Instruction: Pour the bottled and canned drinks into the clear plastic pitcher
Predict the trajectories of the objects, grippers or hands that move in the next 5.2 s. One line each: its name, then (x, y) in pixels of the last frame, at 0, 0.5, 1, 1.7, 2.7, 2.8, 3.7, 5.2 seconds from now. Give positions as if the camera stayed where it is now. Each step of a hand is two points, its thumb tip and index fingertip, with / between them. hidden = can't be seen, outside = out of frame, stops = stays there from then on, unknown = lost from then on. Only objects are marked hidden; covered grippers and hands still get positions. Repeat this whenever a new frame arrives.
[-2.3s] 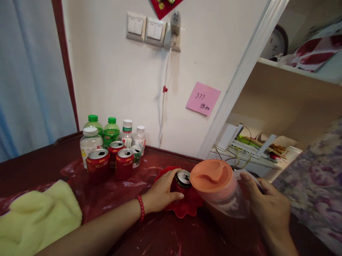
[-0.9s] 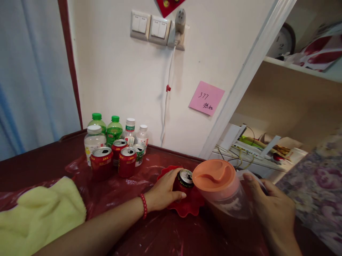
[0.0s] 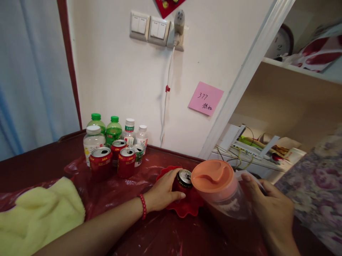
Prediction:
right hand: (244, 174)/(248, 190) (246, 174)/(248, 189) (246, 174)/(249, 189) (248, 174)/(250, 187) (248, 173)/(251, 188) (248, 173)/(251, 188) (247, 174)/(250, 187) (252, 173)/(254, 189)

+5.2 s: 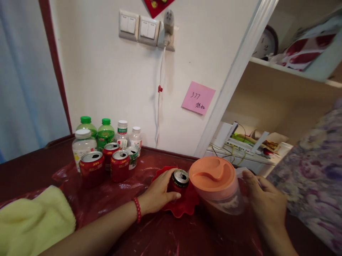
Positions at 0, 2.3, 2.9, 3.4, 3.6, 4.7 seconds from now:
clear plastic pitcher with orange lid: (219, 198) (220, 187) (255, 192) stops
red can with black rim: (178, 184) (179, 177) (187, 182) (208, 205) (230, 235) (298, 224)
left hand: (179, 197)/(182, 171) (182, 183)/(175, 162) (186, 188)/(181, 161) (192, 213)/(193, 170) (200, 238)/(202, 183) (202, 201)/(195, 172)
right hand: (243, 169)/(246, 185) (273, 177)/(255, 175) (243, 189)/(245, 190) (189, 221)/(197, 168) (207, 244)/(209, 189) (264, 202)/(274, 197)

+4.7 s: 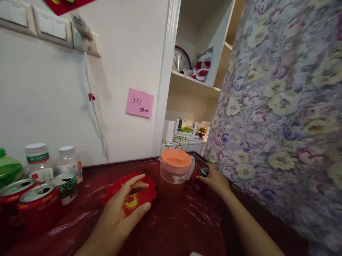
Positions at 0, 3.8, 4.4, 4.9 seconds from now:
red can with gold lettering: hidden (94, 211) (128, 192) (129, 192)
left hand: (146, 198)/(141, 176) (91, 219)/(89, 180) (130, 194)/(129, 171) (129, 198)/(129, 173)

